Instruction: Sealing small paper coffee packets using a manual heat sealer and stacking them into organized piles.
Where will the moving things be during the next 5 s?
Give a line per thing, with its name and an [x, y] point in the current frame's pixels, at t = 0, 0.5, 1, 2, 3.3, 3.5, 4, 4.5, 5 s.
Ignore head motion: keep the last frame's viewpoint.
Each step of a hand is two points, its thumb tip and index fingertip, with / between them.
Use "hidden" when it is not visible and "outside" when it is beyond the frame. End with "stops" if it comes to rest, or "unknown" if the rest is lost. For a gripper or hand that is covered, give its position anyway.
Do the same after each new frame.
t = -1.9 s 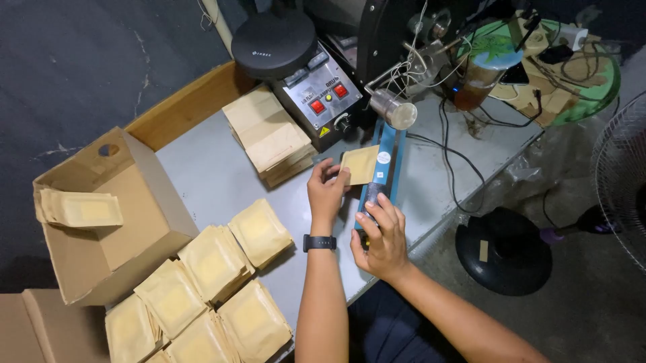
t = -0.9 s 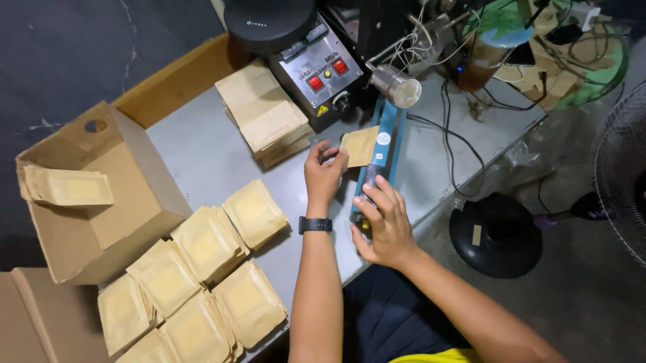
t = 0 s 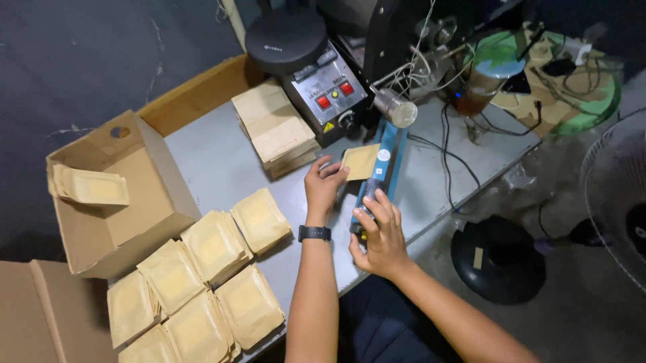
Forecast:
tan paper coffee packet: [360, 162] [334, 170] [328, 289] [324, 266] stops
left hand: [349, 169]/[328, 158] [316, 183]/[299, 173] [304, 303]/[288, 291] [255, 292]/[248, 301] [264, 289]/[248, 298] [263, 289]/[248, 299] [253, 292]/[247, 301] [258, 291]/[247, 300] [261, 290]/[250, 299]
right hand: [353, 234]/[353, 211] [349, 241]/[358, 205] [321, 291]/[313, 265] [322, 254]/[316, 244] stops

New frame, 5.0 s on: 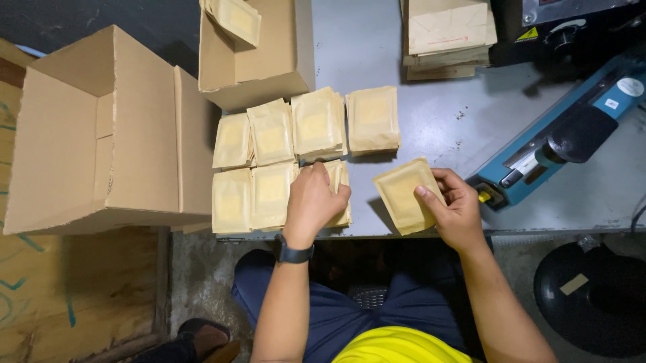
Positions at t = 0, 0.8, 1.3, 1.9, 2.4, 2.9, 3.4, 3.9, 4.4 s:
tan paper coffee packet: [410, 197] [405, 204] [333, 198] [322, 194] [318, 188] stops
tan paper coffee packet: hidden hidden hidden hidden outside [234, 5] [267, 28] [402, 172] [405, 171]
left hand: [342, 188]/[328, 189] [389, 197]/[383, 188] [318, 192]/[305, 178] [323, 230]/[320, 213] [222, 36]/[222, 40] [211, 11]/[214, 13] [218, 24]/[221, 21] [357, 165]/[350, 162] [339, 189]/[321, 177]
right hand: [422, 187]/[423, 174] [423, 191]/[418, 179] [359, 199]/[361, 170] [343, 202]/[344, 181] [381, 187]/[379, 184] unknown

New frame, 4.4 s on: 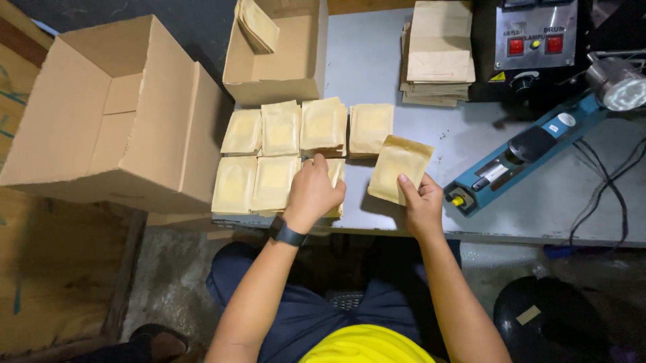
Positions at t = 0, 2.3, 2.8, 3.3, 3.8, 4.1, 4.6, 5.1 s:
tan paper coffee packet: [400, 170] [391, 165] [391, 165] [401, 161] [404, 167] [405, 196] [464, 184] [484, 137]
right hand: [401, 173]/[400, 174] [391, 166]/[390, 168] [391, 167]/[391, 169] [405, 170]/[405, 179] [405, 172]/[403, 172] [421, 182]/[414, 198] [492, 198]/[468, 205] [513, 191]/[513, 190]

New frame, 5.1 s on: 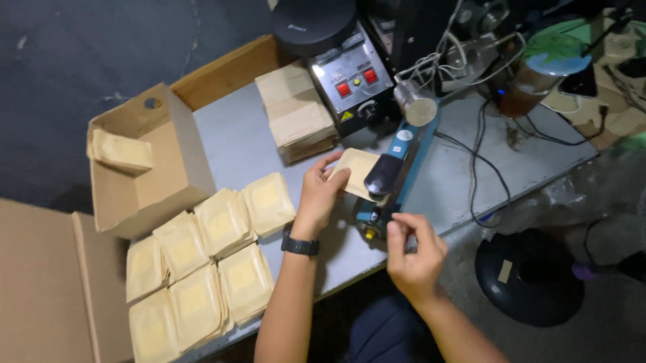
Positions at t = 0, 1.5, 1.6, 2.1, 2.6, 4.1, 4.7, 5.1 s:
tan paper coffee packet: [358, 173] [368, 158] [367, 159] [368, 161] [372, 167] stops
left hand: [348, 172]/[343, 155] [368, 161]/[361, 145] [369, 161]/[361, 145] [366, 161]/[359, 146] [354, 162]/[345, 154] [356, 162]/[351, 156] [358, 163]/[354, 157] [358, 164]/[356, 158]
right hand: [392, 222]/[393, 219] [352, 214]/[365, 191] [352, 215]/[366, 192] [352, 219]/[364, 200] [350, 220]/[362, 203] [351, 218]/[363, 204] stops

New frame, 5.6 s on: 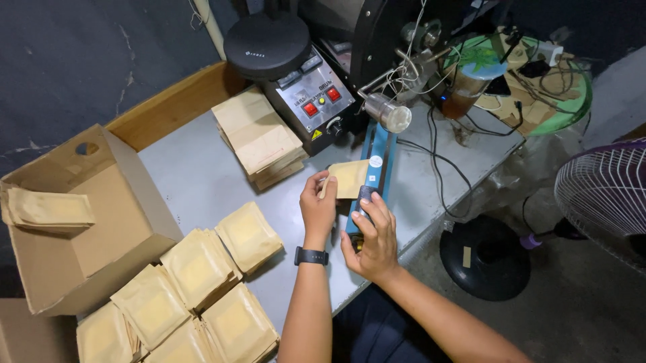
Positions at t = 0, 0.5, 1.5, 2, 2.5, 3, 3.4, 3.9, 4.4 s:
tan paper coffee packet: [347, 179] [347, 179] [330, 181] [343, 171] [343, 174] stops
left hand: [331, 179]/[327, 173] [332, 179]/[327, 174] [319, 185]/[318, 179] [344, 195]/[338, 175] [339, 184]/[332, 167] [336, 188]/[331, 172] stops
right hand: [341, 231]/[351, 215] [342, 233]/[352, 215] [338, 231]/[353, 199] [336, 228]/[350, 200] [338, 233]/[351, 207] stops

